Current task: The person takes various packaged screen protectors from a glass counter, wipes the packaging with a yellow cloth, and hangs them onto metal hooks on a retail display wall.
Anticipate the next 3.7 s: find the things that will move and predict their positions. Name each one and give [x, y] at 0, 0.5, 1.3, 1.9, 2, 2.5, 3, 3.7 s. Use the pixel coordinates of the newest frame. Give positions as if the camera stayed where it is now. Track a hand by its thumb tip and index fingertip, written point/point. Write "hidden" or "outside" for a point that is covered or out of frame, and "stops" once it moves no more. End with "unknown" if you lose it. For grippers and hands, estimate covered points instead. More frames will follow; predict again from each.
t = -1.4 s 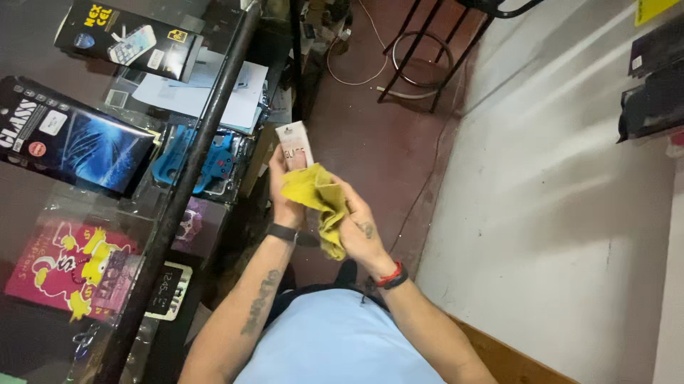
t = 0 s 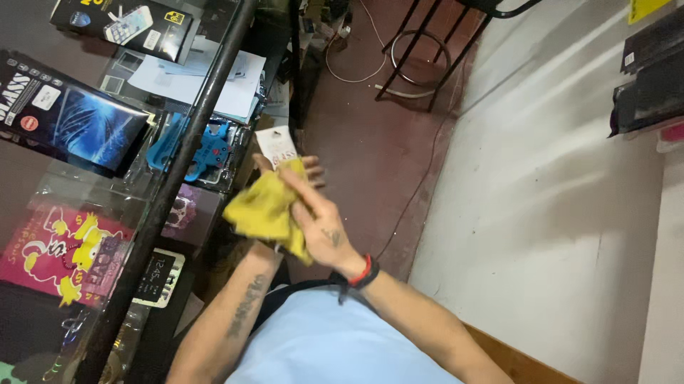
white tempered glass screen protector package: [282, 162] [281, 160] [282, 164] [295, 157] [301, 162] [295, 154] [324, 165] [338, 178]
yellow cloth: [267, 209] [294, 200] [316, 193] [324, 197] [324, 188] [318, 211] [350, 200] [349, 186]
left hand: [286, 154]/[308, 141] [271, 160]/[300, 148] [288, 147]/[272, 147] [299, 175]/[312, 150] [300, 185]/[309, 150] [288, 164]/[316, 141] [331, 172]/[299, 147] [325, 181]/[345, 168]
right hand: [294, 200]/[280, 169] [314, 198]/[303, 169] [325, 193]/[323, 183] [324, 194]/[312, 165] [330, 197]/[322, 162] [334, 217]/[313, 185] [351, 197]/[345, 179] [352, 193]/[339, 164]

